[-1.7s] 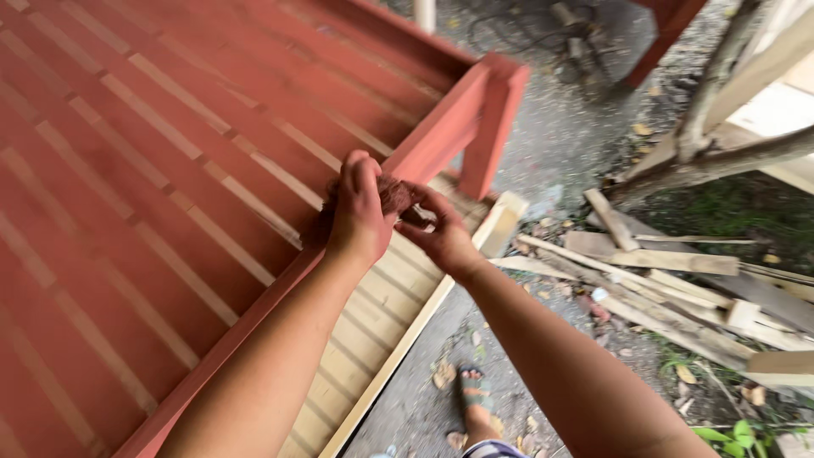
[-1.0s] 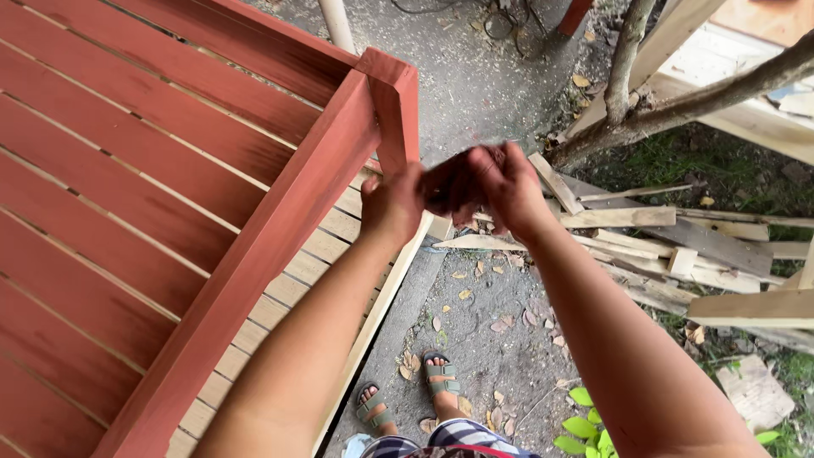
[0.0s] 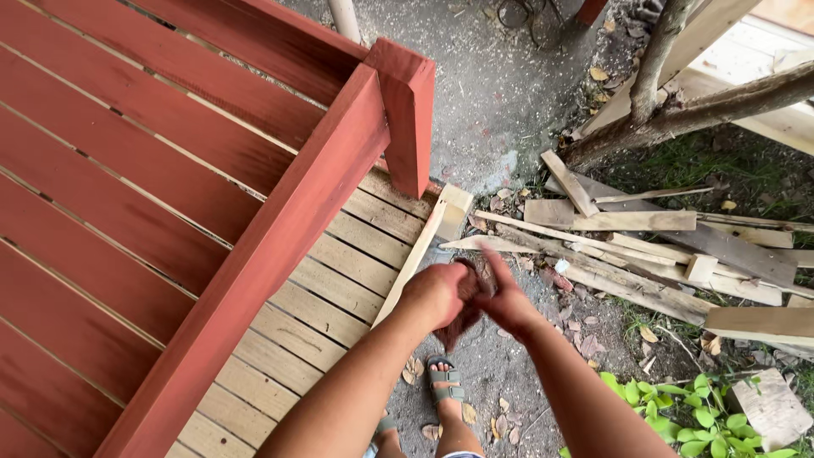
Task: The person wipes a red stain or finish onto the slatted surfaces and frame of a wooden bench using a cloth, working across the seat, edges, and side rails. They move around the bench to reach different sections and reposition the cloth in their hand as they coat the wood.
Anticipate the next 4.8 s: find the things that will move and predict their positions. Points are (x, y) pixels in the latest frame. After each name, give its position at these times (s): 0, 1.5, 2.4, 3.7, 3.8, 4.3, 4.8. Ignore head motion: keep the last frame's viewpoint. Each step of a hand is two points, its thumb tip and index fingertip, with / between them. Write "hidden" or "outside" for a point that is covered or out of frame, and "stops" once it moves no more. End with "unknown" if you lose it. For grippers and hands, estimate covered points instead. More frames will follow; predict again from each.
red-brown stained cloth: (467, 295) (384, 146) (362, 169) (165, 415) outside outside (47, 435)
left hand: (456, 293)/(457, 278) (318, 173)/(305, 144) (307, 170)/(302, 143) (12, 452)/(62, 407) outside/(45, 451) outside (102, 447)/(54, 410)
right hand: (471, 305)/(482, 249) (352, 162)/(342, 164) (331, 177)/(328, 170) outside outside outside (223, 259)/(214, 244)

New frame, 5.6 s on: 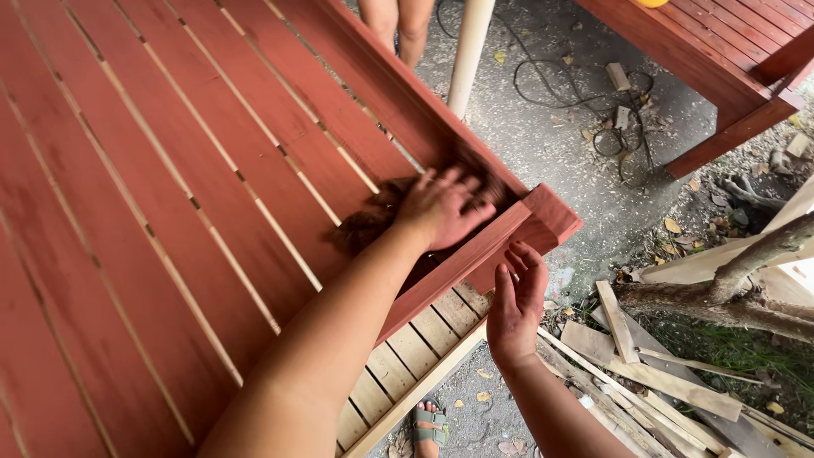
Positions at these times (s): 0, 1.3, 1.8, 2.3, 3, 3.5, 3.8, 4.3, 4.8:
red-brown stained cloth: (407, 214) outside outside outside outside outside outside outside outside
left hand: (491, 212)/(473, 191) outside outside outside outside outside outside outside outside
right hand: (502, 270)/(515, 247) (111, 429)/(87, 432) (96, 383)/(71, 382) (69, 355)/(70, 300) (85, 347)/(74, 301) (110, 317)/(100, 279) (52, 349)/(54, 302) (6, 408)/(9, 342) (8, 402)/(13, 336)

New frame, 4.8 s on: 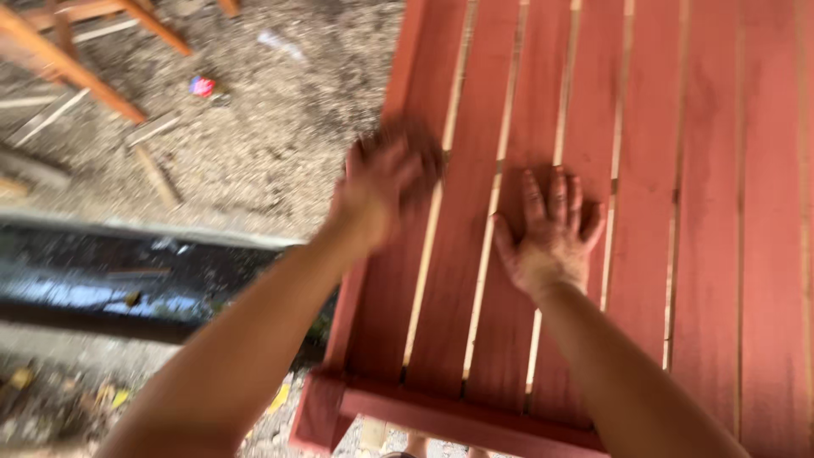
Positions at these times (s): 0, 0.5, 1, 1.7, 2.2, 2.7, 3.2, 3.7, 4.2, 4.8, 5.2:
red-brown stained cloth: (401, 165) (264, 371) (237, 346) (347, 351) (360, 348) (345, 369) (328, 300) (378, 146) (448, 212) (569, 226) (614, 38)
left hand: (408, 201)/(414, 164) (289, 411)/(295, 351) (240, 319)/(258, 318) (337, 323)/(353, 327) (346, 329)/(346, 312) (358, 375)/(332, 324) (347, 308)/(336, 266) (411, 134)/(407, 95) (467, 211)/(453, 193) (582, 197)/(592, 200) (661, 49)/(654, 4)
right hand: (496, 217)/(530, 171) (491, 208)/(513, 162) (375, 282)/(368, 261) (386, 304)/(383, 280) (389, 308)/(388, 282) (389, 301)/(390, 275) (479, 226)/(488, 192) (548, 222)/(586, 180) (541, 221)/(571, 185) (686, 266)/(736, 235) (685, 274)/(731, 243)

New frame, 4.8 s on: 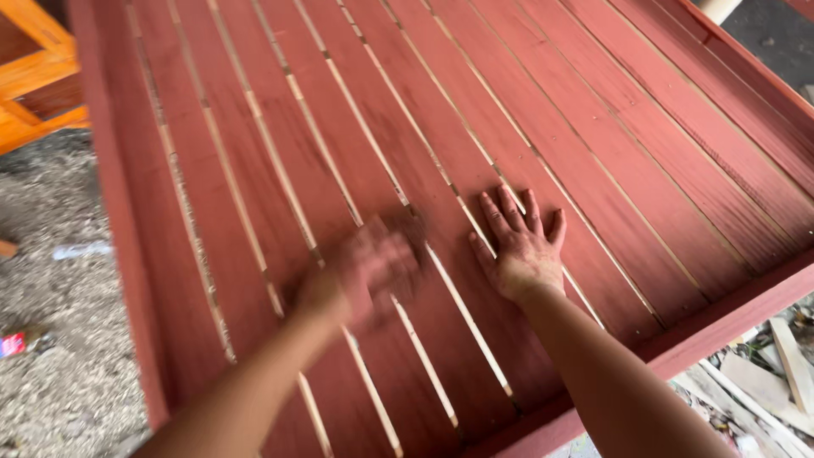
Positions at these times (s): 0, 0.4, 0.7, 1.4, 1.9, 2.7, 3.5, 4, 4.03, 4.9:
red-brown stained cloth: (379, 265) (320, 109) (384, 222) (393, 125) (551, 301) (587, 255) (668, 197) (704, 222) (701, 220) (382, 369)
left hand: (366, 240)/(385, 231) (355, 99)/(329, 73) (431, 245)/(430, 203) (422, 131)/(401, 106) (596, 355)/(627, 317) (627, 247)/(632, 246) (713, 193)/(736, 175) (762, 250)/(773, 242) (750, 234)/(755, 230) (370, 424)/(401, 381)
right hand: (473, 237)/(487, 194) (473, 245)/(485, 203) (472, 239)/(484, 200) (601, 188)/(581, 178) (594, 188)/(585, 176) (633, 202)/(634, 167) outside outside outside (447, 250)/(432, 233)

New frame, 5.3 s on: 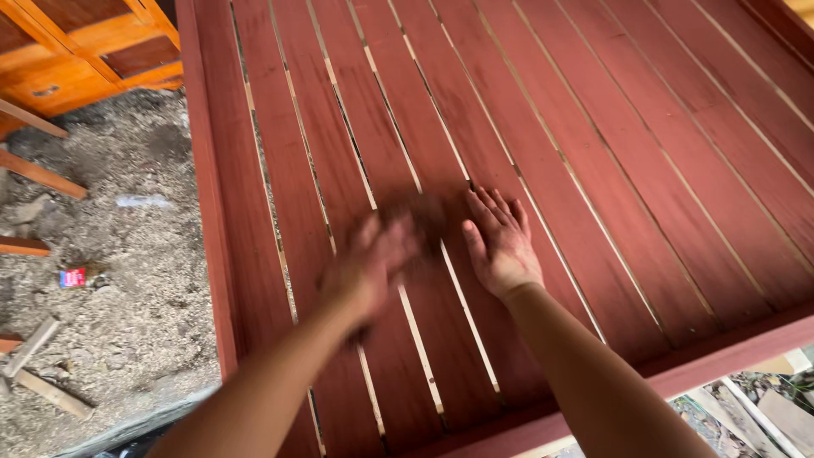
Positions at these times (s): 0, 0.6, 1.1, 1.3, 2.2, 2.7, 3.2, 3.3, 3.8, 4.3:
red-brown stained cloth: (397, 242) (361, 125) (422, 365) (302, 391) (87, 378) (147, 318) (190, 252) (200, 234) (352, 198) (364, 197)
left hand: (403, 280)/(417, 238) (415, 162)/(385, 124) (404, 422)/(425, 395) (311, 429)/(313, 407) (22, 364)/(74, 326) (91, 293)/(136, 272) (142, 225)/(183, 209) (149, 208)/(191, 194) (337, 271)/(362, 235) (325, 263)/(361, 235)
right hand: (466, 225)/(471, 191) (462, 232)/(465, 199) (464, 209)/(459, 183) (450, 219)/(434, 182) (234, 319)/(255, 257) (224, 329)/(251, 262) (228, 325)/(257, 266) (228, 325)/(263, 267) (374, 202)/(392, 181) (377, 186)/(398, 183)

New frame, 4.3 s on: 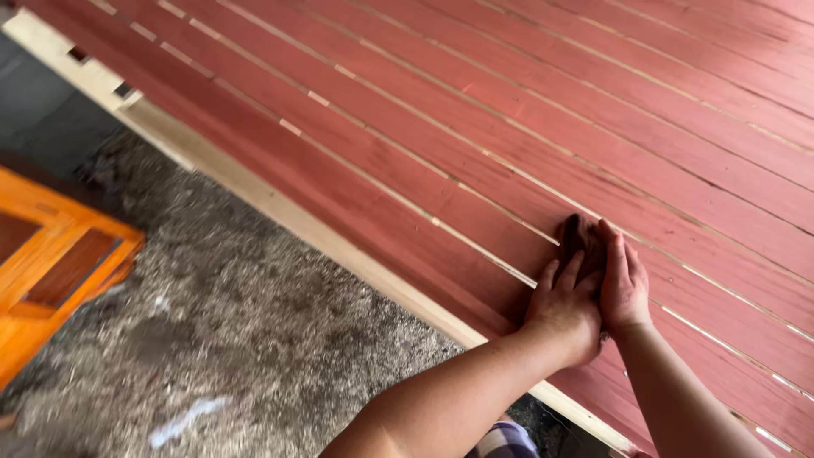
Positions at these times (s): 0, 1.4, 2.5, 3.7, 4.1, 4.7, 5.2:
red-brown stained cloth: (572, 254) (541, 189) (363, 60) (399, 42) (714, 154) (406, 42) (744, 142)
left hand: (603, 338)/(601, 290) (554, 260)/(582, 214) (383, 66)/(369, 39) (430, 50)/(411, 24) (726, 200)/(751, 163) (426, 46)/(413, 26) (757, 192)/(784, 157)
right hand: (617, 236)/(600, 223) (693, 270)/(723, 255) (633, 216)/(685, 216) (624, 215)/(678, 222) stops

